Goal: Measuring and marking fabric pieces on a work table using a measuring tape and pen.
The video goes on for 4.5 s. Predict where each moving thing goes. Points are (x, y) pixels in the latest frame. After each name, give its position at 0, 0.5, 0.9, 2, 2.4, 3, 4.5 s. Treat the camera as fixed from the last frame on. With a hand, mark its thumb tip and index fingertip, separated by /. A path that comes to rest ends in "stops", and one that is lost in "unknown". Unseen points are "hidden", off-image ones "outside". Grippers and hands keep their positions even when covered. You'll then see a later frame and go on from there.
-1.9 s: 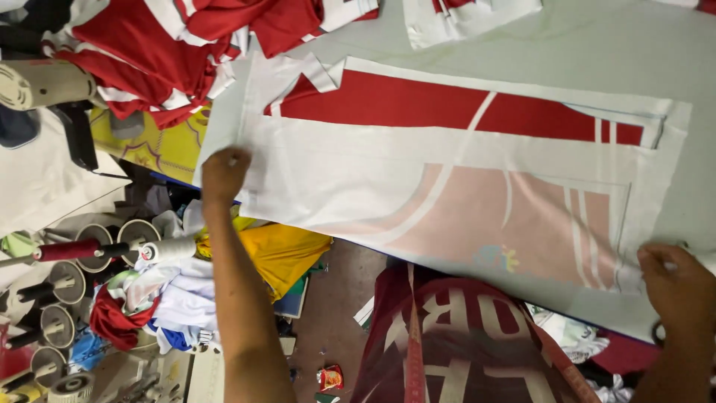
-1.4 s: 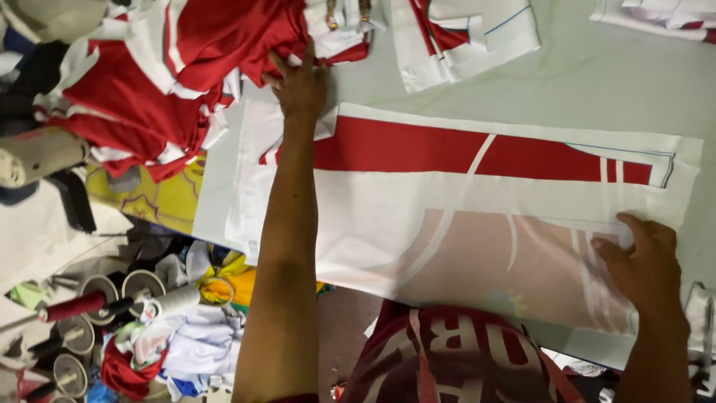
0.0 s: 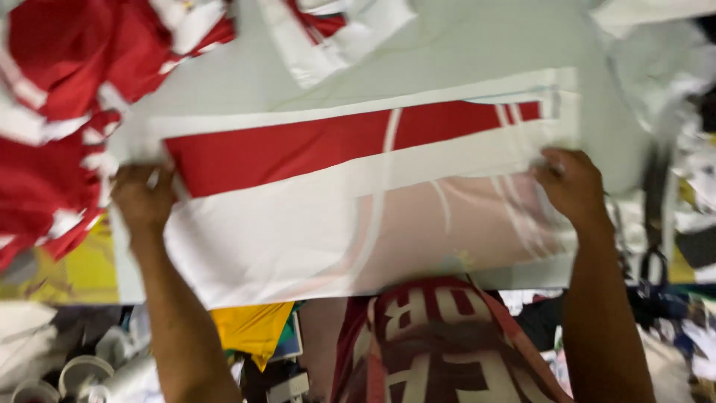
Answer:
red and white printed jersey panel: (364, 190) (358, 191) (366, 192) (373, 164) (385, 175) (389, 175) (362, 175)
left hand: (168, 166)/(161, 167) (190, 202)/(183, 206) (193, 189)/(179, 180) (183, 114)/(173, 115) (166, 128)/(156, 120) (160, 122)/(152, 120) (167, 257)/(147, 269)
right hand: (537, 169)/(545, 153) (554, 128)/(552, 132) (577, 105)/(570, 95) (566, 45)/(562, 45) unknown

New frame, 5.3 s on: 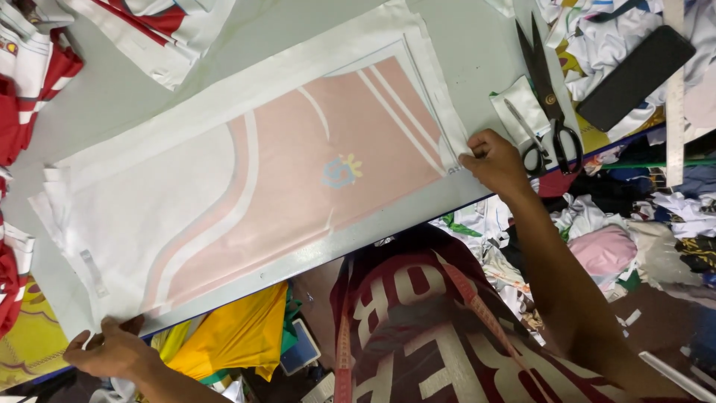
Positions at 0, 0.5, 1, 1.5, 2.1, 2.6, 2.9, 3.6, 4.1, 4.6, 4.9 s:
red and white printed jersey panel: (263, 174) (257, 178) (260, 172) (265, 179) (267, 178) (267, 165) (276, 172) (282, 170) (282, 165) (268, 173) (269, 184)
left hand: (107, 322)/(87, 337) (85, 339)/(64, 354) (112, 328)/(92, 336) (97, 340)/(79, 352) (134, 303)/(120, 307) (232, 193)/(217, 184) (210, 200)/(191, 193) (77, 190)/(62, 182) (58, 181)/(60, 180) (63, 240)/(43, 239) (116, 318)/(122, 328)
right hand: (462, 157)/(467, 150) (464, 157)/(469, 147) (463, 157)/(469, 146) (467, 151)/(467, 140) (463, 154)/(469, 141) (379, 120)/(361, 98) (358, 98)/(352, 77) (358, 100)/(356, 78) (358, 100)/(356, 79) (382, 115)/(382, 92) (400, 153)/(401, 127)

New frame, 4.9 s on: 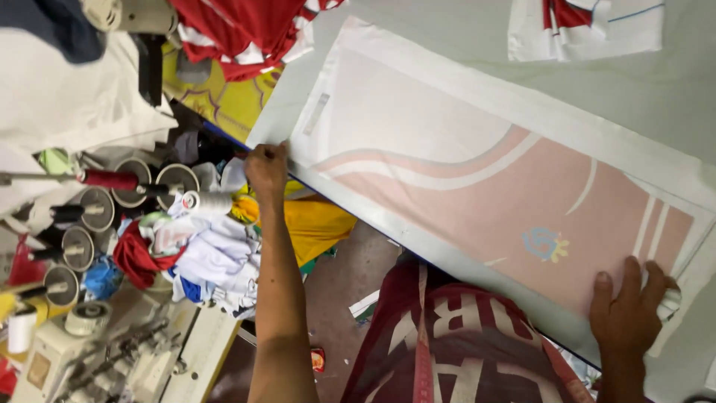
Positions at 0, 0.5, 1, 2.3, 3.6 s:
red and white printed jersey panel: (487, 185) (481, 191) (492, 187) (513, 170) (536, 184)
left hand: (284, 143)/(279, 152) (287, 138)/(279, 142) (288, 141)/(280, 145) (360, 132)/(335, 110) (386, 102)/(373, 74)
right hand: (604, 275)/(630, 260) (604, 273)/(630, 257) (603, 273)/(628, 256) (675, 197)/(700, 181) (626, 344)/(631, 340)

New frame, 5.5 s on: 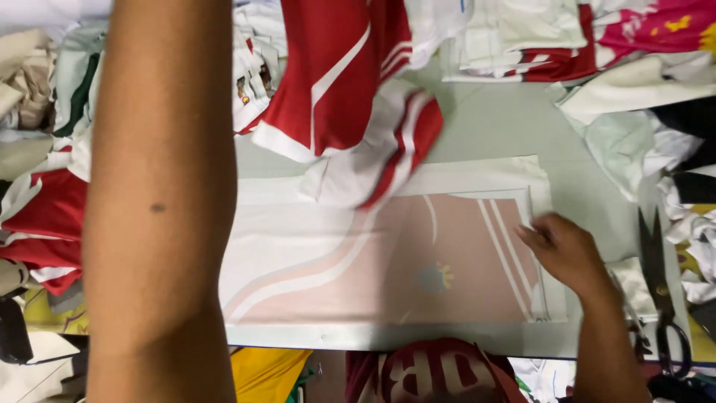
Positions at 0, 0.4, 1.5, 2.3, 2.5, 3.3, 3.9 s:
red and white printed jersey panel: hidden (398, 126) (370, 198) (383, 143) (387, 145) (405, 268) (400, 251)
right hand: (519, 231)/(534, 241) (496, 132)/(477, 119) (427, 286)/(423, 252) (475, 283)/(473, 269) (470, 282)/(468, 268) (451, 255)/(452, 253) (433, 289)/(443, 295)

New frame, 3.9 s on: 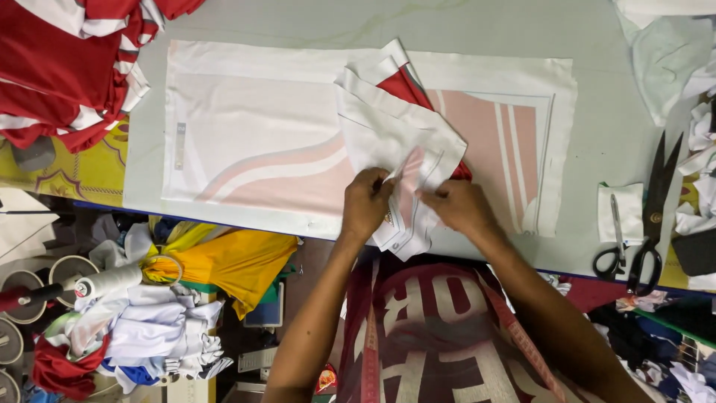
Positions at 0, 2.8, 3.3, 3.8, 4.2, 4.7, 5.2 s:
red and white printed jersey panel: (401, 146) hidden hidden (369, 67) (384, 117) (409, 138) (384, 130)

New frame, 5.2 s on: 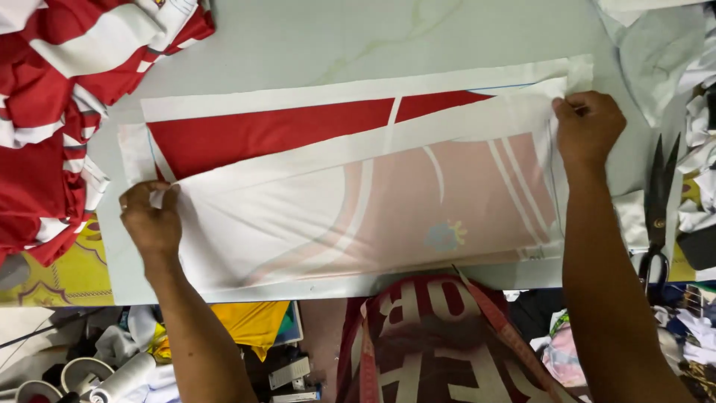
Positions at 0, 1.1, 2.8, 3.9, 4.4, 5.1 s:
red and white printed jersey panel: (364, 179) (381, 155) (387, 167) (362, 163) (371, 154) (360, 200)
left hand: (173, 187)/(166, 187) (177, 104)/(174, 92) (145, 104)/(142, 110) (179, 253)/(174, 257) unknown
right hand: (558, 100)/(563, 102) (584, 58)/(593, 59) (555, 92)/(562, 73) (566, 209)/(575, 221) (667, 172)/(689, 156) (573, 241)/(578, 238)

